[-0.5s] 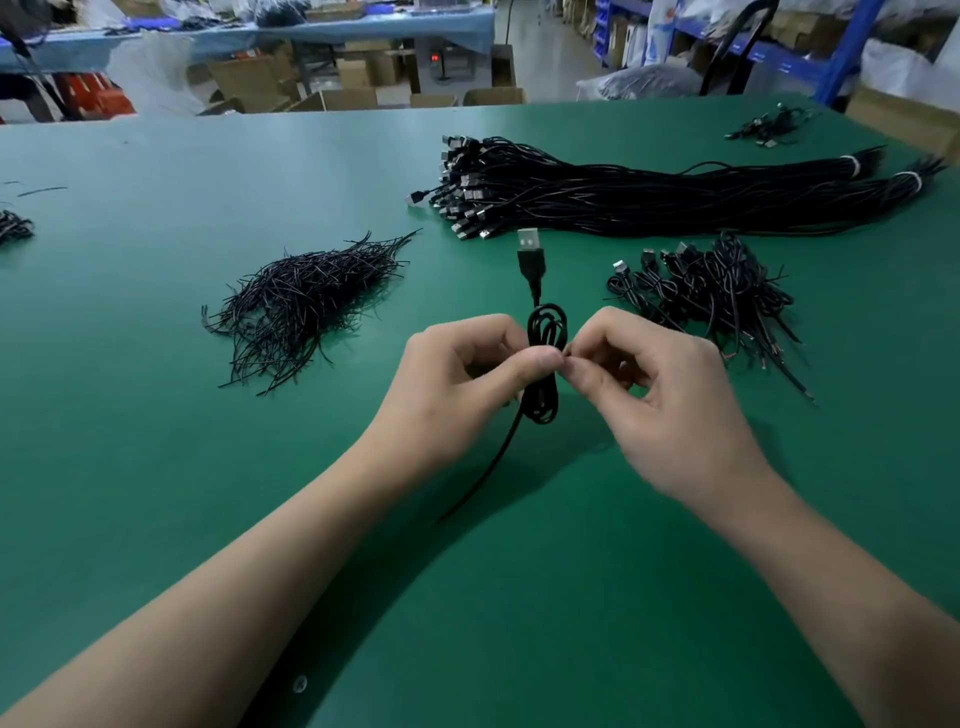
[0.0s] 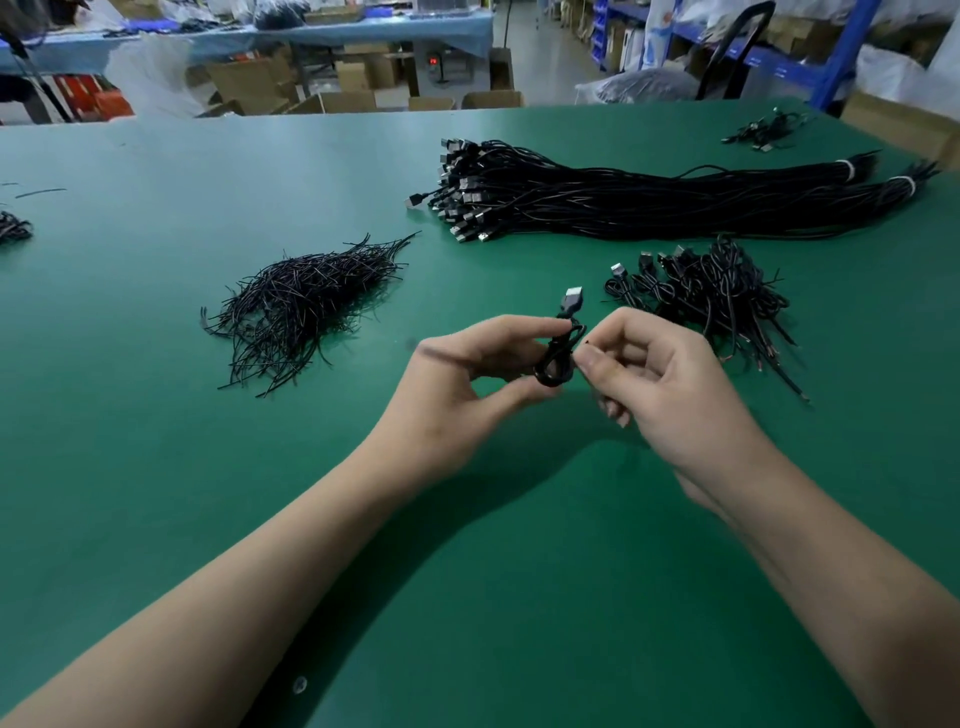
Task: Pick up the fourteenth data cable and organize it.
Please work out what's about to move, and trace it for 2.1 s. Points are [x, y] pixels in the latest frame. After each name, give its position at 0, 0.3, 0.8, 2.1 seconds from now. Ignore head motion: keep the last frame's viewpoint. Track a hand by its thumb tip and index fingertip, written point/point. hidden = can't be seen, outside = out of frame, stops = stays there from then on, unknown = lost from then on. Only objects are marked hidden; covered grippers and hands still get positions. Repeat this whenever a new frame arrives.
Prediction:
coiled black USB cable with twist tie: [559, 354] [540, 354] [553, 362] [526, 347]
left hand: [554, 381]/[564, 336] [543, 352]/[532, 371] [533, 363]/[567, 339] [533, 341]/[527, 370]
right hand: [577, 353]/[584, 371] [558, 365]/[569, 382] [568, 359]/[584, 375] [524, 374]/[525, 392]

